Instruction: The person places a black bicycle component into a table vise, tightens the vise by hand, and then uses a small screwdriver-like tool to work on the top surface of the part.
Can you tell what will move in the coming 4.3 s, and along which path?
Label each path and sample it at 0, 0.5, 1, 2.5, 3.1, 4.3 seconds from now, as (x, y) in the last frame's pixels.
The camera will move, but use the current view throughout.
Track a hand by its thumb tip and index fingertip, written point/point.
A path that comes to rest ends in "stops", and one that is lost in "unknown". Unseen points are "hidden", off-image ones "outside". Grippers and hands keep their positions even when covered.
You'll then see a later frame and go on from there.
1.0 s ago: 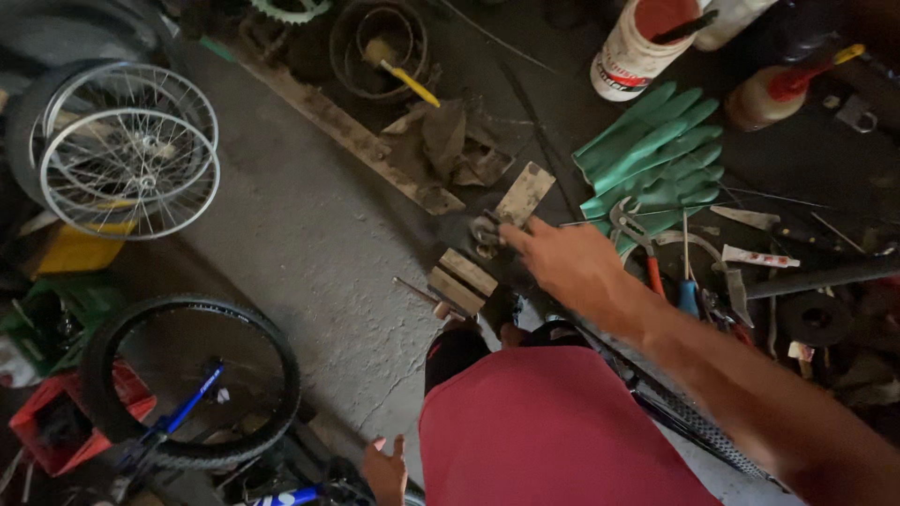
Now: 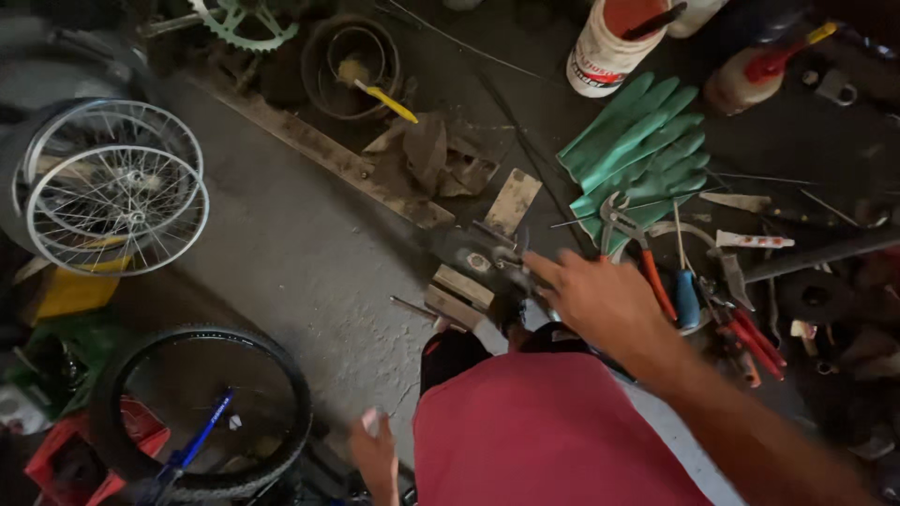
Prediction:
brown-handled hand tool: (523, 270) (491, 273) (480, 261) (487, 251) (492, 258) (682, 253)
left hand: (382, 410)/(372, 414) (428, 258)/(432, 243) (437, 251)/(450, 235) (444, 252)/(455, 237) (442, 249)/(456, 233) (387, 318)/(385, 300)
right hand: (546, 291)/(531, 256) (496, 308)/(498, 271) (466, 296)/(483, 264) (482, 287)/(488, 267) (489, 294)/(496, 271) (580, 261)/(586, 252)

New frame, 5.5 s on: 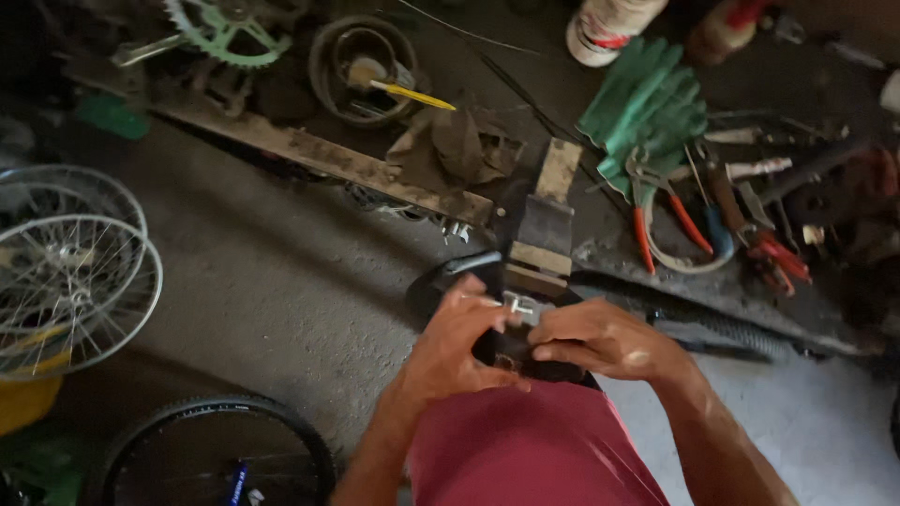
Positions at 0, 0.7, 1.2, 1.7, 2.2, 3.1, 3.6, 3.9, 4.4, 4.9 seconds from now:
black bicycle brake lever: (503, 349) (541, 378) (543, 384) (552, 393) (558, 399) (561, 399) (557, 398) (557, 396) (556, 392) (550, 386)
left hand: (528, 389)/(514, 331) (557, 434)/(554, 403) (560, 441)/(555, 417) (564, 447)/(554, 430) (566, 453)/(541, 440) (562, 453)/(554, 436) (559, 452)/(553, 429) (557, 450)/(545, 432) (550, 442)/(546, 426) (543, 433)/(541, 408)
right hand: (530, 348)/(542, 353) (595, 382)/(591, 360) (560, 415)/(569, 394) (576, 422)/(580, 422) (583, 428)/(586, 435) (582, 432)/(587, 440) (575, 430)/(579, 443) (577, 427)/(580, 439) (569, 444)/(575, 445) (560, 450)/(565, 448)

